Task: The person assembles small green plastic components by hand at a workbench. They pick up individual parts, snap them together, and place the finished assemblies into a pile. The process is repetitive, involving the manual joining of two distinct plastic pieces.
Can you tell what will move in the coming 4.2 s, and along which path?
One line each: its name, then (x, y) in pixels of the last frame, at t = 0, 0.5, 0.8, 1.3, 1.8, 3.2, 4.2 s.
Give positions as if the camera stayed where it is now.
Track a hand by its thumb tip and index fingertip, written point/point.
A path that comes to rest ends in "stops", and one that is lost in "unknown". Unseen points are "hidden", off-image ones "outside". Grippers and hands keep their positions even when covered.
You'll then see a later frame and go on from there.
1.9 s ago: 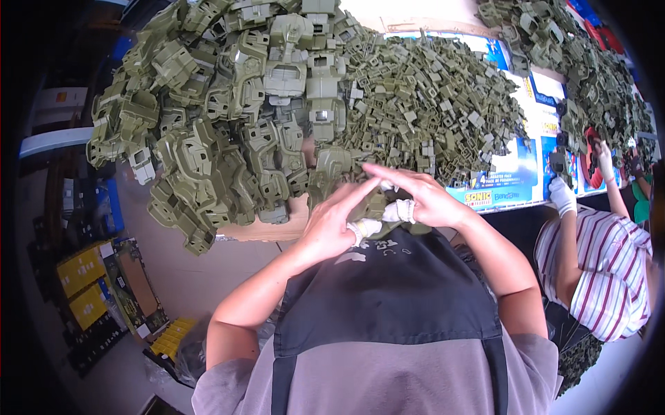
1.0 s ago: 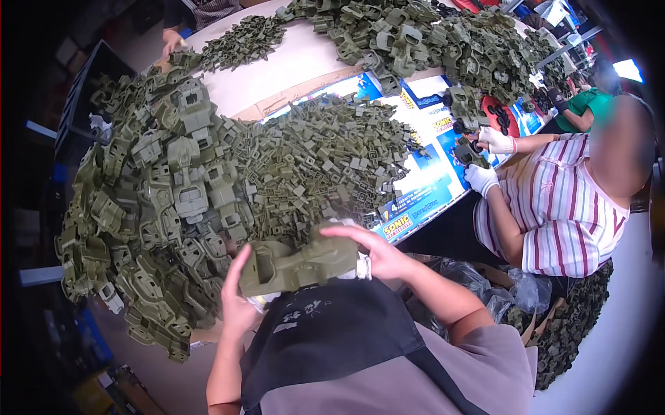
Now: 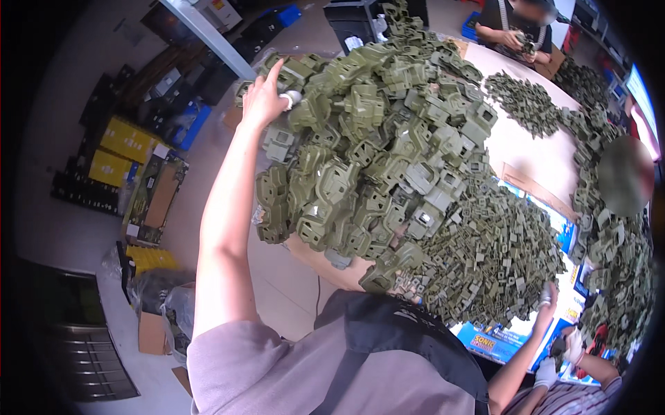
green plastic body shell half: (275, 79) (305, 69) (470, 249) (401, 256) (405, 265) (411, 268) (409, 298)
green plastic body shell half: (288, 73) (321, 75) (483, 259) (453, 281) (441, 289) (441, 289) hidden
small green plastic insert: hidden hidden hidden hidden hidden (500, 270) (417, 319)
left hand: (280, 96)/(280, 63) (269, 103)/(285, 95) (421, 271)/(425, 244) (392, 291)/(398, 241) (406, 251)/(420, 251) (420, 252)/(427, 256) (431, 286)/(433, 284)
right hand: (545, 301)/(551, 284) (471, 281)/(480, 261) (445, 279)/(471, 249) (440, 310)/(460, 273) (490, 264)/(495, 267) (490, 282)/(492, 272) (427, 339)/(414, 326)

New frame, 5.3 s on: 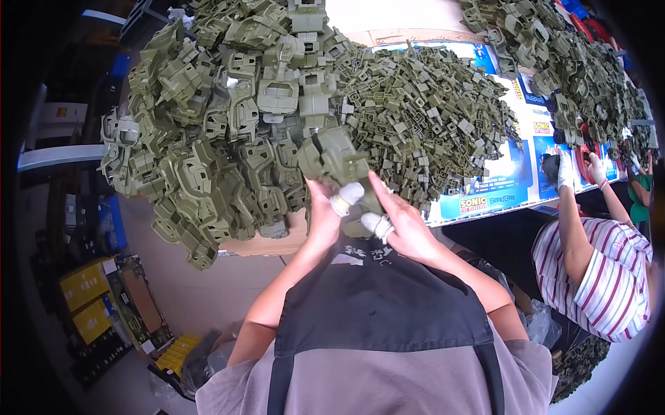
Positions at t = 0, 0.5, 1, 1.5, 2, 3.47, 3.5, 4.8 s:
green plastic body shell half: (326, 176) (322, 179) (377, 225) (377, 230) (354, 211) (381, 210) (378, 211) hidden
green plastic body shell half: (350, 174) (332, 175) (383, 221) (383, 226) (362, 208) (385, 197) (382, 199) hidden
green plastic body shell half: (182, 237) (182, 237) (182, 237) (182, 237) (182, 237) (182, 237) (182, 237) (169, 243)
left hand: (356, 187)/(321, 158) (333, 183)/(312, 162) (369, 235)/(388, 194) (368, 238)/(388, 201) (353, 237)/(345, 189) (357, 248)/(340, 172) (357, 246)/(333, 168) (180, 239)/(149, 235)
right hand: (367, 222)/(375, 172) (379, 210)/(374, 171) (402, 229)/(390, 199) (394, 232)/(388, 212) (368, 227)/(364, 182) (421, 233)/(424, 182) (422, 229)/(424, 181) (483, 123)/(480, 103)

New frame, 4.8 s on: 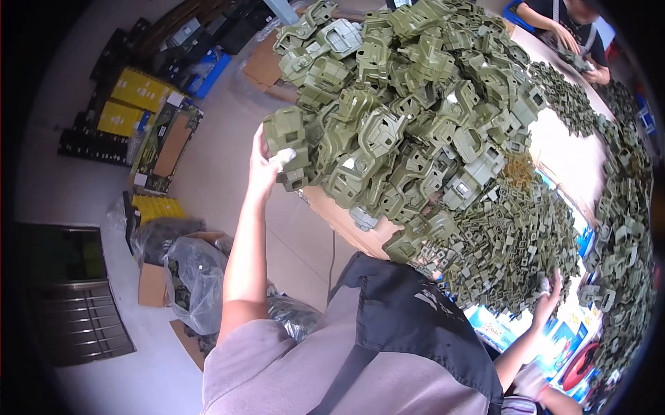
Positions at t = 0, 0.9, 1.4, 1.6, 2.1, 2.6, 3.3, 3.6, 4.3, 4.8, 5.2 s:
green plastic body shell half: (285, 148) (446, 251) (453, 240) (443, 219) (437, 238) (452, 253) (450, 261) (447, 264) (443, 242) (444, 263) (436, 279)
green plastic body shell half: (298, 145) (459, 242) (467, 255) (492, 259) hidden hidden (481, 221) stops
small green plastic insert: hidden hidden hidden hidden (510, 310) (526, 279) (494, 262) (489, 264) hidden hidden hidden
small green plastic insert: hidden hidden hidden hidden hidden hidden hidden hidden (514, 316) (493, 308) (439, 301)
left hand: (294, 154)/(267, 123) (437, 187)/(456, 193) (438, 267)/(460, 220) (437, 225)/(451, 230) (448, 203)/(455, 216) (466, 245)/(470, 228) (463, 275)/(486, 253) (459, 276)/(477, 256) (462, 221)/(465, 238) (462, 244)/(466, 252) (462, 270)/(461, 270)
right hand: (547, 283)/(557, 269) (465, 289)/(478, 266) (446, 281)/(483, 254) (475, 280)/(508, 259) (501, 319)/(517, 308) (513, 296)/(528, 280) (492, 289)/(495, 268) (483, 291)/(486, 270) (510, 324)/(517, 319) (486, 317)/(496, 310) (447, 324)/(439, 309)

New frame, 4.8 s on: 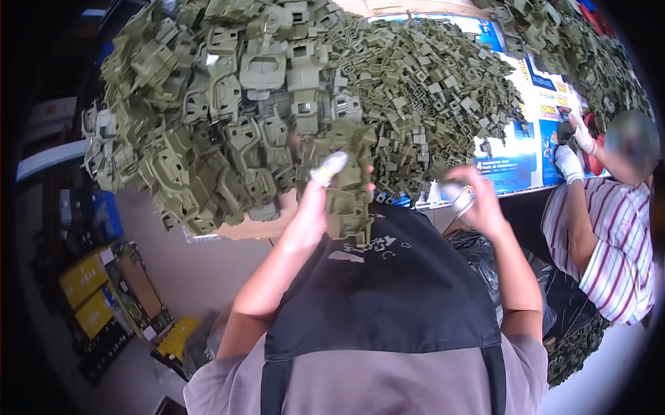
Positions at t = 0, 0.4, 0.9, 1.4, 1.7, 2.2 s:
green plastic body shell half: (350, 185) (361, 203) (304, 176) (299, 163) (308, 160) (342, 168)
green plastic body shell half: (348, 112) (348, 112) (348, 112) (367, 121) (328, 156) (346, 158)
small green plastic insert: (445, 177) (377, 225) hidden hidden hidden hidden
left hand: (339, 158)/(359, 156) (369, 177)/(375, 173) (300, 164)/(313, 152) (309, 163)/(284, 136) (342, 171)/(301, 136) (322, 173)/(237, 138)
right hand: (445, 192)/(448, 177) (406, 237)/(383, 231) (384, 171)/(382, 143) (376, 174)/(374, 121) (366, 211)/(352, 155) (389, 194)/(390, 147)

